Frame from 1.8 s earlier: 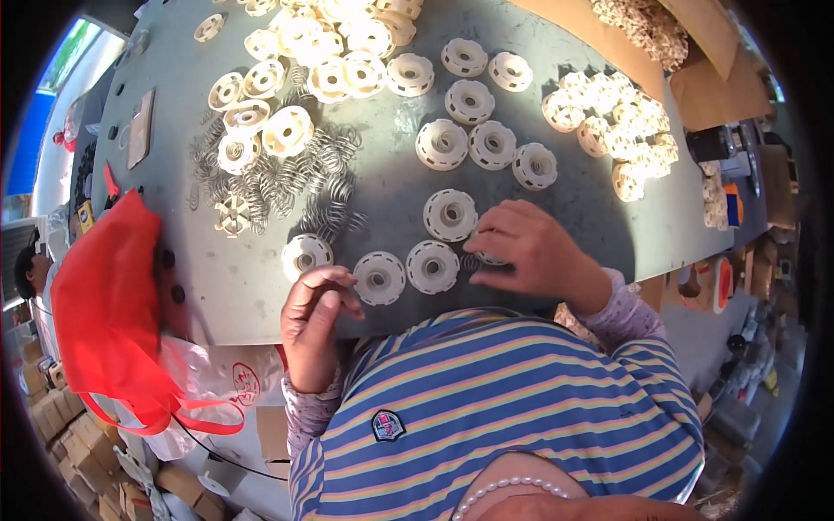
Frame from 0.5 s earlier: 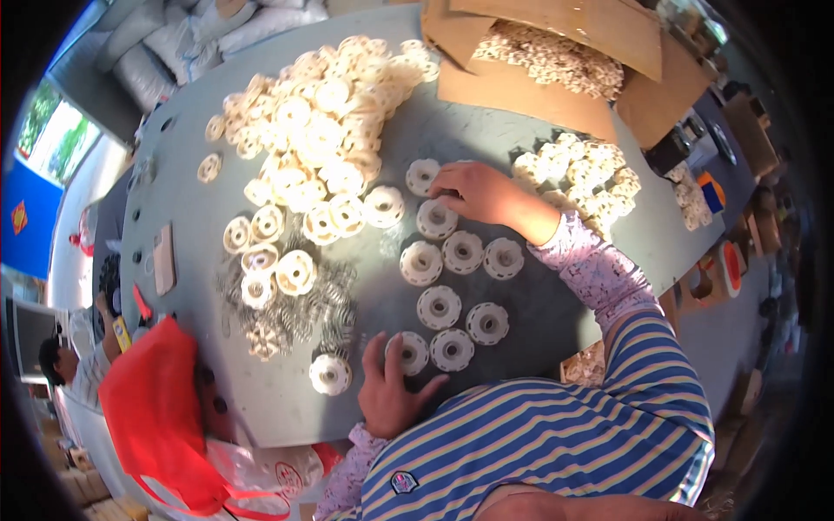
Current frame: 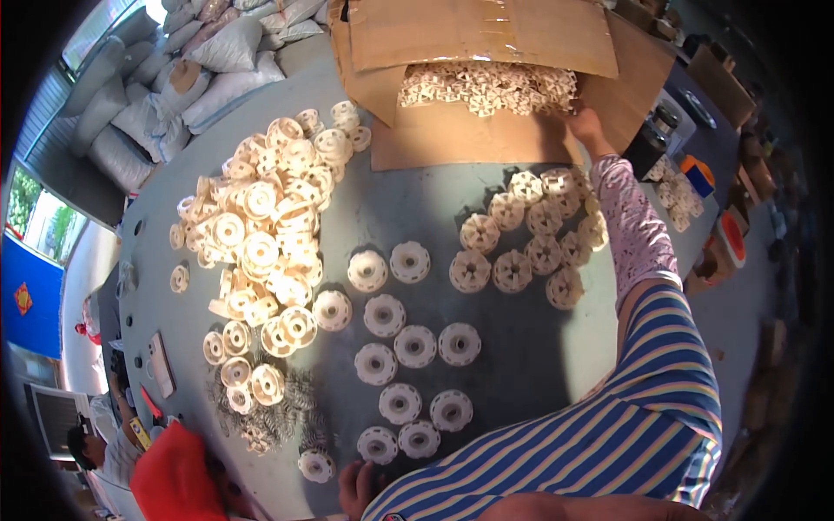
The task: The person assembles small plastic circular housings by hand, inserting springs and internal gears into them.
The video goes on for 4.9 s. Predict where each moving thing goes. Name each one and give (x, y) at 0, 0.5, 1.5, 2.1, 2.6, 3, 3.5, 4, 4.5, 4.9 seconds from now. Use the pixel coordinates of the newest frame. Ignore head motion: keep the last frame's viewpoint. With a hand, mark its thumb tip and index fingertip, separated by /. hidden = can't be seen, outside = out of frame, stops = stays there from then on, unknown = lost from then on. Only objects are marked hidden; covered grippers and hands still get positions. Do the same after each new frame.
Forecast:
white spoked gear insert: hidden hidden hidden (425, 424) (407, 429) (408, 381) (341, 374) (322, 378) (326, 388) (326, 388)
left hand: (381, 479)/(362, 468) (370, 463)/(346, 453) (381, 469)/(350, 457) (394, 420)/(422, 399) (376, 425)/(404, 400) (389, 376)/(406, 361) (324, 380)/(322, 364) (314, 371)/(297, 367) (454, 454)/(446, 438) (467, 421)/(447, 393)
right hand: (541, 113)/(556, 105) (516, 87)/(523, 70) (404, 212)/(401, 171) (429, 349)/(412, 303) (501, 249)/(501, 217) (404, 357)/(394, 345) (445, 309)/(438, 300) (512, 404)/(502, 365) (526, 404)/(517, 364) (528, 402)/(520, 365)

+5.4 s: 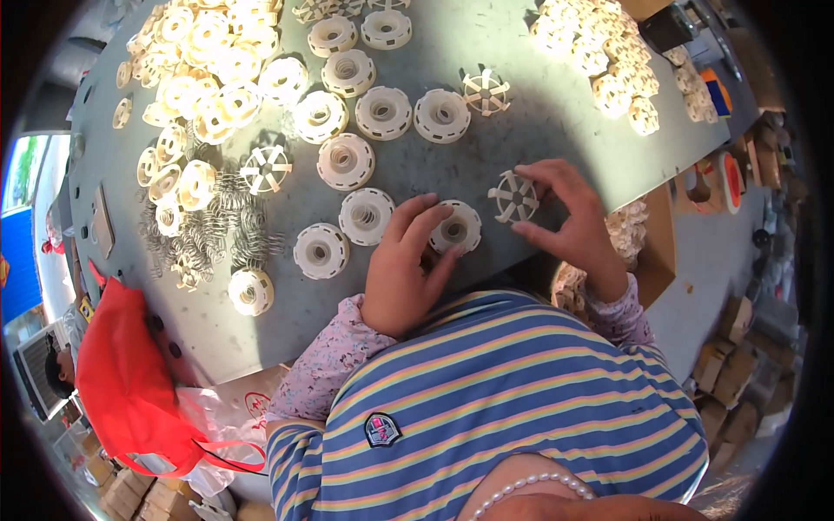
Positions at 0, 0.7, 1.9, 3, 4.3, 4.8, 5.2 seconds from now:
white round housing: (442, 116) (442, 116) (466, 217) (468, 223) (468, 225) (470, 221) (490, 174)
white spoked gear insert: (513, 197) (457, 228) hidden hidden hidden hidden hidden
white spoked gear insert: (486, 91) (486, 91) (523, 167) (521, 175) (502, 216) (472, 220) (492, 172)
left hand: (451, 254)/(446, 209) (438, 248)/(428, 204) (463, 242)/(462, 199) (465, 249)/(466, 207) (453, 247)/(441, 202) (455, 241)/(453, 195) (399, 243)/(373, 195)
right hand: (518, 227)/(519, 172) (470, 261)/(460, 207) (521, 169)/(537, 163) (531, 201)/(524, 154) (508, 246)/(503, 189) (481, 254)/(472, 204) (510, 142)/(517, 105)

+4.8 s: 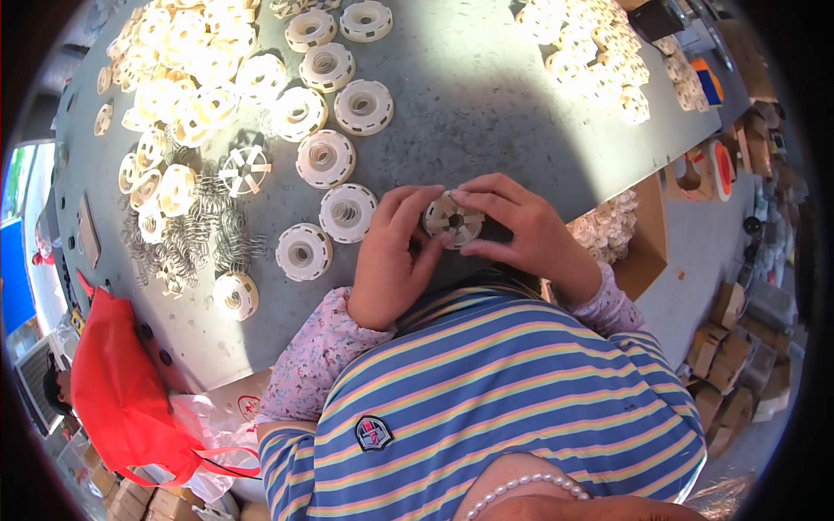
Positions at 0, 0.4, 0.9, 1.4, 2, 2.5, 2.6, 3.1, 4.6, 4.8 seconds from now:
white round housing: (304, 251) (304, 251) (304, 251) (304, 251) (304, 251) (304, 251) (304, 251) (304, 256) (320, 252) (366, 252)
white round housing: (348, 212) (347, 216) (400, 238) (413, 234) (410, 236) (409, 238) (409, 236) hidden hidden hidden
white round housing: (452, 220) (472, 167) (499, 91) stops
white spoked gear insert: (455, 219) (474, 165) (499, 89) stops
white spoked gear insert: (245, 171) (245, 171) (255, 155) (455, 181) (454, 191) (409, 236) (409, 234) hidden hidden hidden
white spoked gear insert: hidden hidden hidden hidden hidden hidden hidden hidden (464, 3) (429, 148)
left hand: (441, 238)/(436, 191) (383, 242)/(353, 194) (411, 267)/(392, 208) (415, 257)/(409, 221) (419, 259)/(406, 217) (403, 257)/(386, 211) (404, 257)/(390, 211) (347, 271)/(300, 237) (349, 267)/(300, 233) (392, 280)/(352, 222)
right hand: (467, 250)/(456, 199) (494, 134)/(501, 96) (285, 172)/(255, 132) (466, 216)/(448, 153) (477, 218)/(444, 164) (431, 266)/(403, 216) (430, 261)/(404, 213) (472, 42)/outside (462, 24)/outside (446, 188)/(427, 114)

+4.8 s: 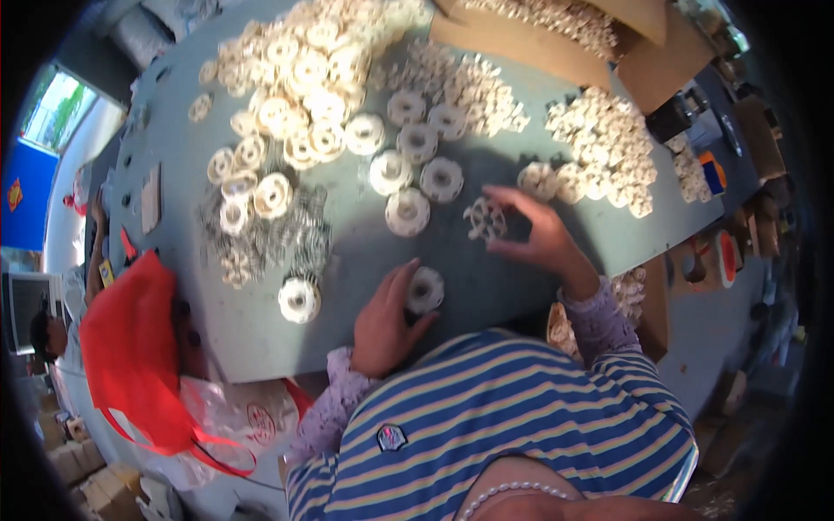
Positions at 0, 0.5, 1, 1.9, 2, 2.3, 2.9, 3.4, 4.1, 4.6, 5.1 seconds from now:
white round housing: (422, 289) (427, 291) (433, 287) (437, 291) (437, 290) (440, 287) (459, 268) (452, 273) (443, 279) stops
white spoked gear insert: (485, 219) (477, 264) (437, 286) (441, 290) (441, 289) (449, 258) (268, 243) hidden hidden hidden hidden
left hand: (434, 319)/(415, 264) (434, 320)/(419, 269) (426, 308)/(411, 270) (435, 322)/(421, 263) (436, 321)/(421, 261) (453, 304)/(422, 238) (467, 282)/(465, 248) (473, 239)/(465, 216) (454, 290)/(441, 236) (449, 295)/(436, 244) (447, 301)/(434, 247)
right hand: (492, 251)/(488, 193) (495, 284)/(471, 243) (451, 312)/(437, 269) (448, 315)/(440, 270) (448, 314)/(441, 270) (461, 258)/(450, 246) (288, 234)/(252, 211) (209, 477)/(175, 471) (506, 177)/(514, 138) (522, 155)/(524, 129) (508, 171)/(511, 143)

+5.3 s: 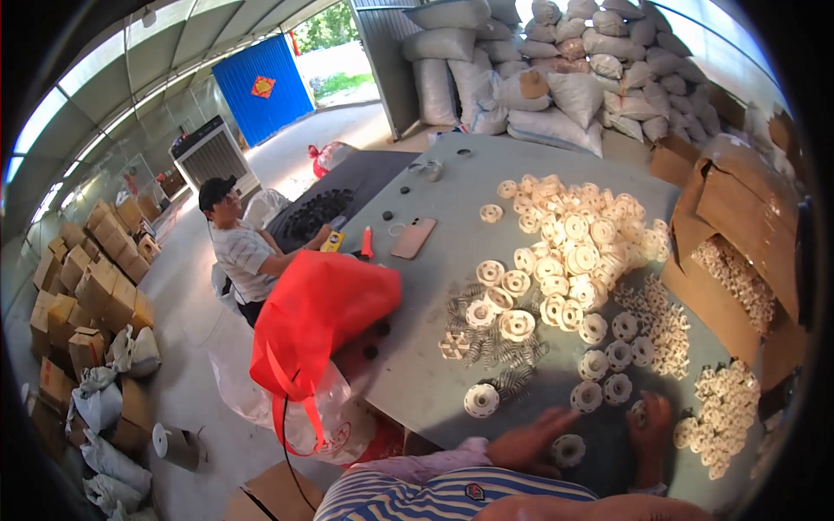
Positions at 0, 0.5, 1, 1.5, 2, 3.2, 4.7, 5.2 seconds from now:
left hand: (556, 452)/(572, 407) (519, 402)/(521, 385) (548, 474)/(571, 426) (560, 464)/(582, 422) (393, 276)/(351, 251) (339, 277)/(287, 241) (462, 433)/(474, 422) (463, 435)/(474, 423)
right hand: (632, 416)/(647, 394) (679, 415)/(700, 398) (701, 394)/(718, 383) (659, 370)/(675, 349) (657, 376)/(676, 353) (660, 390)/(676, 364) (675, 381)/(690, 359) (663, 387)/(676, 363)

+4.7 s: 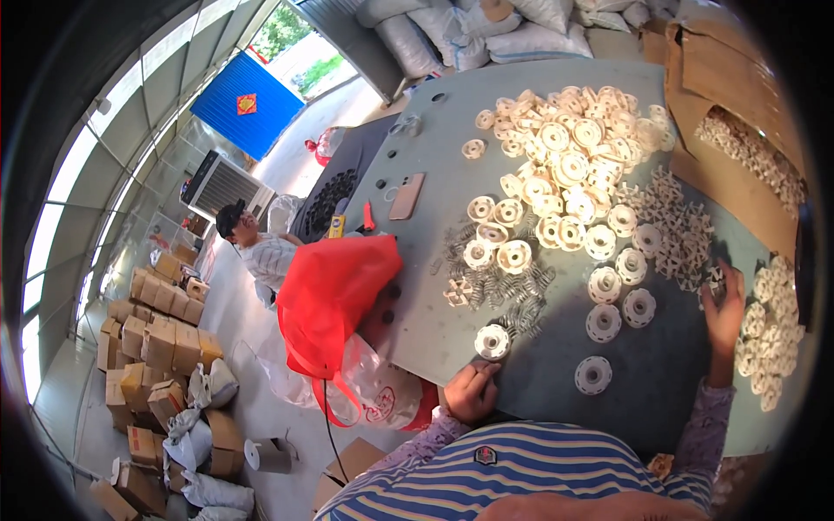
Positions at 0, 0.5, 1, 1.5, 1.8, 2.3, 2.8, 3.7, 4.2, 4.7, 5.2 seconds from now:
white spoked gear insert: (713, 279) (703, 287) (699, 290) (696, 291) (695, 289) (663, 323) (623, 344) (675, 290) (648, 349) (631, 346) (627, 355)
right hand: (712, 289)/(723, 261) (700, 296)/(709, 267) (695, 297)/(705, 269) (692, 303)/(702, 274) (693, 303)/(702, 271) (657, 330)/(672, 297) (614, 362)/(622, 322) (672, 303)/(689, 268) (646, 360)/(656, 325) (633, 364)/(635, 332) (621, 375)/(628, 338)

